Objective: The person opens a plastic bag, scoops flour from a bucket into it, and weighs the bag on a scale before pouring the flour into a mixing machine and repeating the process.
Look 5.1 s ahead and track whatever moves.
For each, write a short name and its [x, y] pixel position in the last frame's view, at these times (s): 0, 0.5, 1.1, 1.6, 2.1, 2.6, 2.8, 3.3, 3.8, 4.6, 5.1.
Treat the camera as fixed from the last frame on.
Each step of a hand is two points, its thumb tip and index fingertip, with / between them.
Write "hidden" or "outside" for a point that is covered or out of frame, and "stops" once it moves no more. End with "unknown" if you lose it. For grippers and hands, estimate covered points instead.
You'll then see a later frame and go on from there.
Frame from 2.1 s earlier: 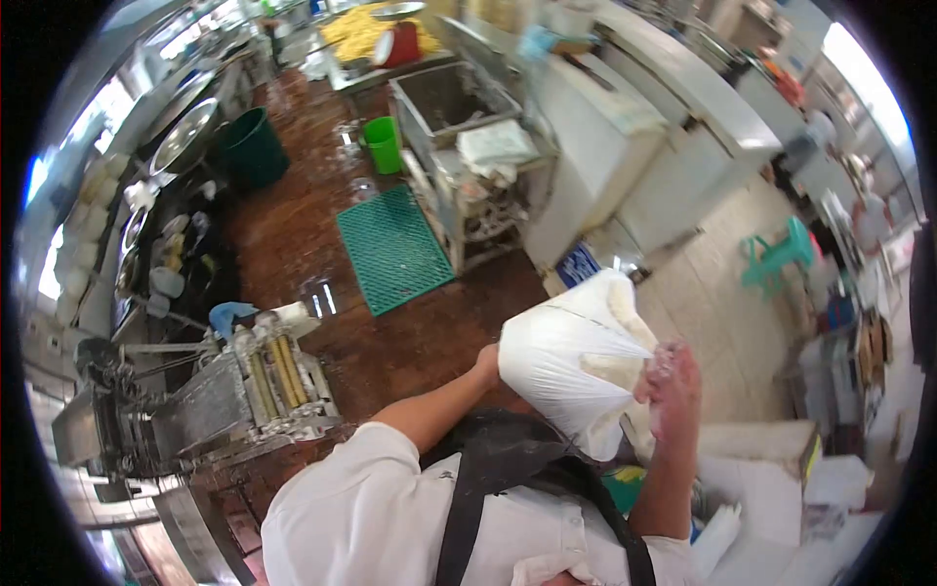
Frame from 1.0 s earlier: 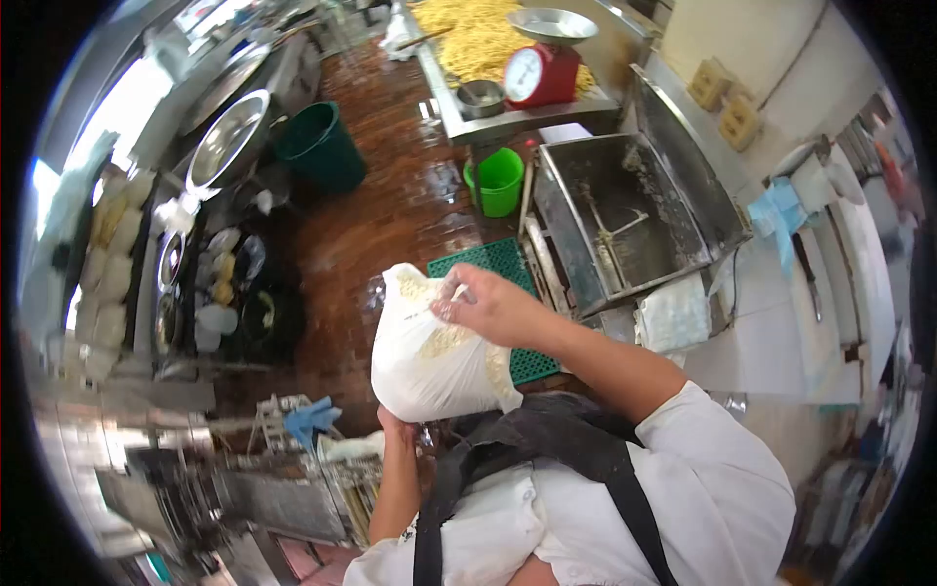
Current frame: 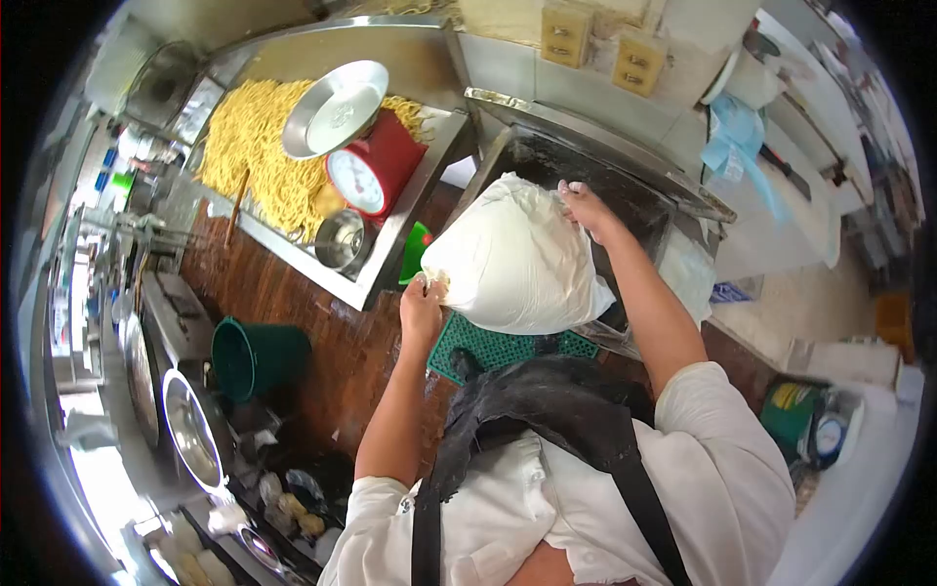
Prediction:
white plastic bag: [515, 261] [510, 275] [512, 273] [578, 217] [577, 219] [563, 220] [560, 222] [573, 233] [565, 229] [570, 231] [577, 223]
left hand: [437, 280]/[440, 281] [466, 240]/[461, 248] [475, 289]/[487, 290] [525, 181]/[528, 184] [529, 156]/[530, 168] [515, 166]/[516, 173] [522, 165]/[526, 168] [516, 170]/[520, 180] [514, 169]/[514, 180] [521, 179]/[527, 175] [524, 183]/[528, 180]
right hand: [558, 186]/[567, 189] [469, 262]/[473, 249] [522, 222]/[528, 225] [645, 189]/[648, 196] [649, 227]/[647, 228] [645, 228]/[643, 234] [642, 229]/[641, 234] [646, 239]/[661, 236] [640, 237]/[653, 230] [636, 242]/[644, 231] [645, 249]/[656, 235]

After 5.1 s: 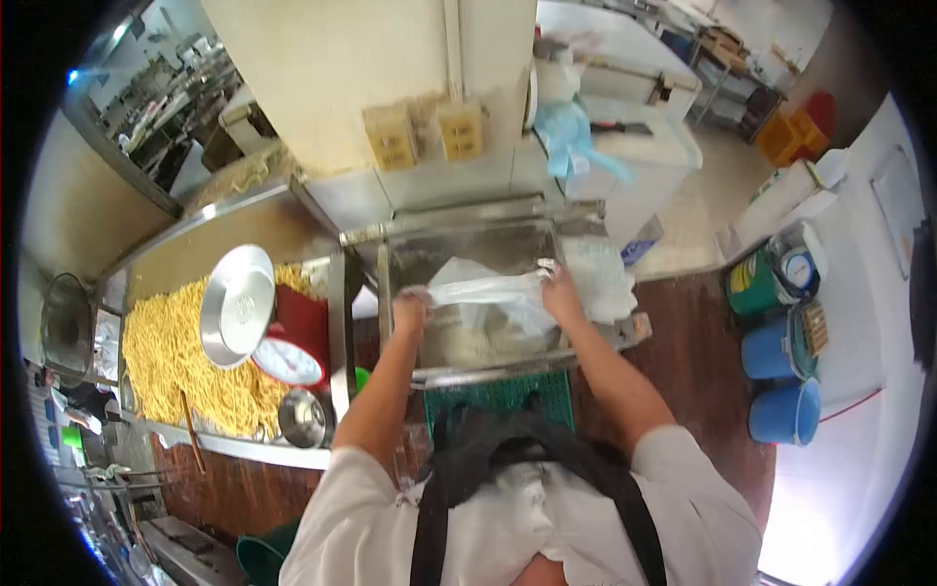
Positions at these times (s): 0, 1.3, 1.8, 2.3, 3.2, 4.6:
white plastic bag: [486, 293] [489, 291] [524, 300] [631, 325] [846, 346] [817, 405]
left hand: [426, 288]/[427, 283] [418, 318]/[413, 307] [487, 353]/[497, 358] [624, 313]/[613, 294] [836, 355]/[843, 352] [819, 398]/[816, 399]
right hand: [550, 276]/[551, 259] [499, 300]/[491, 279] [527, 343]/[521, 328] [701, 391]/[689, 377] [830, 408]/[829, 407] [817, 427]/[817, 428]

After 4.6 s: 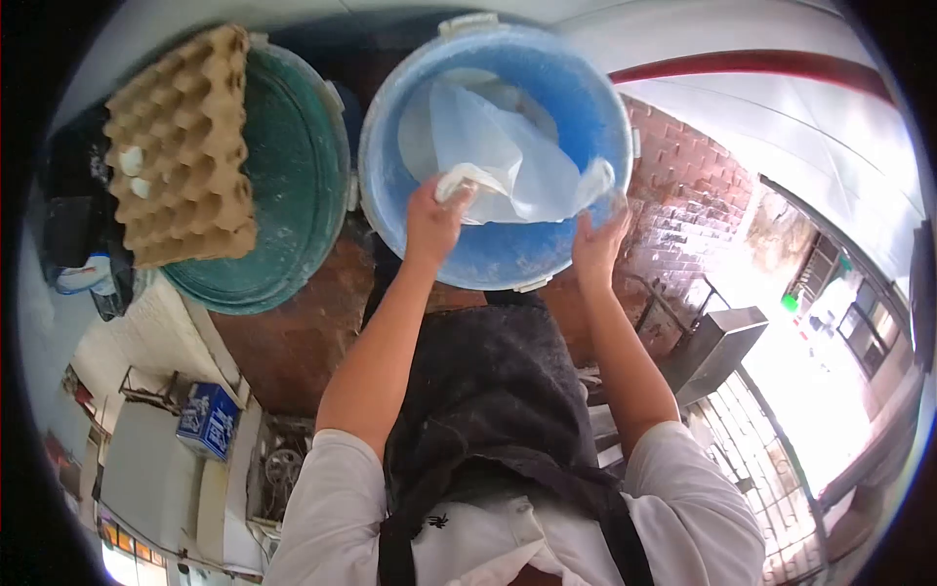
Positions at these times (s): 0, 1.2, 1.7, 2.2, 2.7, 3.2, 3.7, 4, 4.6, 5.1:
white plastic bag: [505, 161] [445, 204] [452, 187] [429, 180] [438, 183] [419, 164] [412, 136] [431, 123] [456, 156] [444, 159]
white plastic flour scoop: hidden [475, 133] [554, 119] [467, 140] [438, 120] [497, 173] [484, 199] [495, 204] [499, 184] [518, 187]
left hand: [466, 183]/[463, 183] [438, 248]/[430, 242] [436, 234]/[427, 231] [437, 234]/[426, 234] [445, 224]/[434, 228] [426, 154]/[422, 140] [416, 141]/[420, 135] [451, 150]/[459, 146] [503, 210]/[507, 209] [461, 194]/[465, 189]
right hand: [591, 212]/[597, 200] [488, 126]/[499, 132] [510, 134]/[510, 129] [474, 147]/[482, 133] [465, 143]/[473, 130] [549, 200]/[547, 182] [534, 228]/[535, 212] [535, 222]/[533, 206] [500, 205]/[504, 187] [484, 205]/[487, 195]

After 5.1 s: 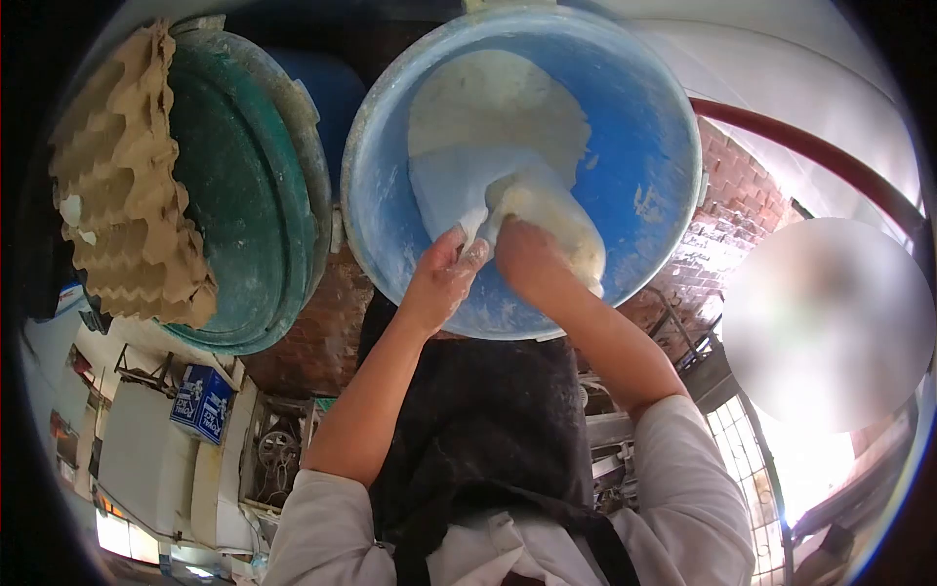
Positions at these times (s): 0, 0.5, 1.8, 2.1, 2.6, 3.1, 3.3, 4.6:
white plastic bag: [461, 190] [468, 201] [446, 135] [441, 144] [462, 247] [459, 229] [456, 207] [448, 177]
white plastic flour scoop: [553, 227] [587, 134] [511, 177] [502, 188] [579, 129] [467, 119] [476, 111] [566, 121]
left hand: [482, 246]/[487, 234] [533, 304]/[528, 264] [437, 166]/[435, 179] [440, 200]/[445, 202] [501, 412]/[496, 384] [523, 391]/[522, 352] [514, 331]/[505, 300] [504, 271]/[493, 256]
right hand: [508, 247]/[513, 230] [573, 137]/[575, 122] [518, 213]/[511, 192] [483, 198]/[488, 185] [537, 142]/[532, 129] [482, 120]/[498, 108] [495, 113]/[506, 99] [566, 127]/[567, 118]

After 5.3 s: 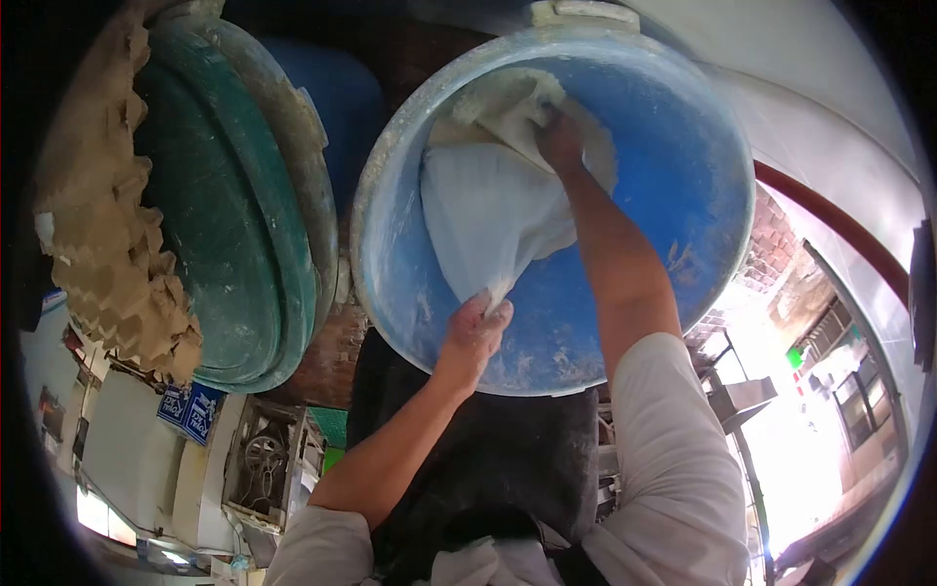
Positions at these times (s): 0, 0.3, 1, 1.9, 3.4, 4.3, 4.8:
white plastic bag: [486, 217] [498, 210] [477, 194] [493, 264] hidden hidden hidden
white plastic flour scoop: [515, 117] [534, 119] [593, 244] [554, 150] hidden hidden hidden
left hand: [504, 307]/[510, 295] [456, 229]/[460, 226] [463, 218]/[460, 236] [470, 406]/[481, 397] unknown
right hand: [532, 125]/[542, 106] [569, 164]/[575, 147] [590, 234]/[583, 196] [603, 252]/[599, 247] unknown

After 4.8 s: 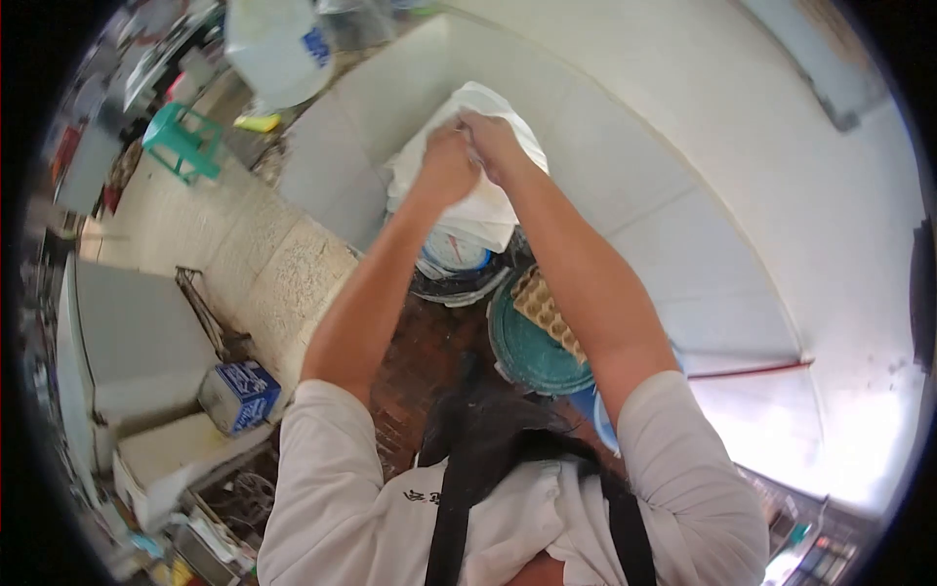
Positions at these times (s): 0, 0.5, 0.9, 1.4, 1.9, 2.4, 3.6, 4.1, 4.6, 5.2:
white plastic bag: [471, 173] [400, 322] [372, 555] outside outside outside outside outside outside [191, 583]
left hand: [473, 157]/[474, 132] [377, 386]/[391, 370] [352, 529]/[358, 507] outside outside outside outside outside outside [181, 585]/[183, 585]
right hand: [461, 115]/[453, 126] [362, 247]/[368, 239] outside outside outside outside outside outside outside/[183, 581] [184, 574]/[186, 567]

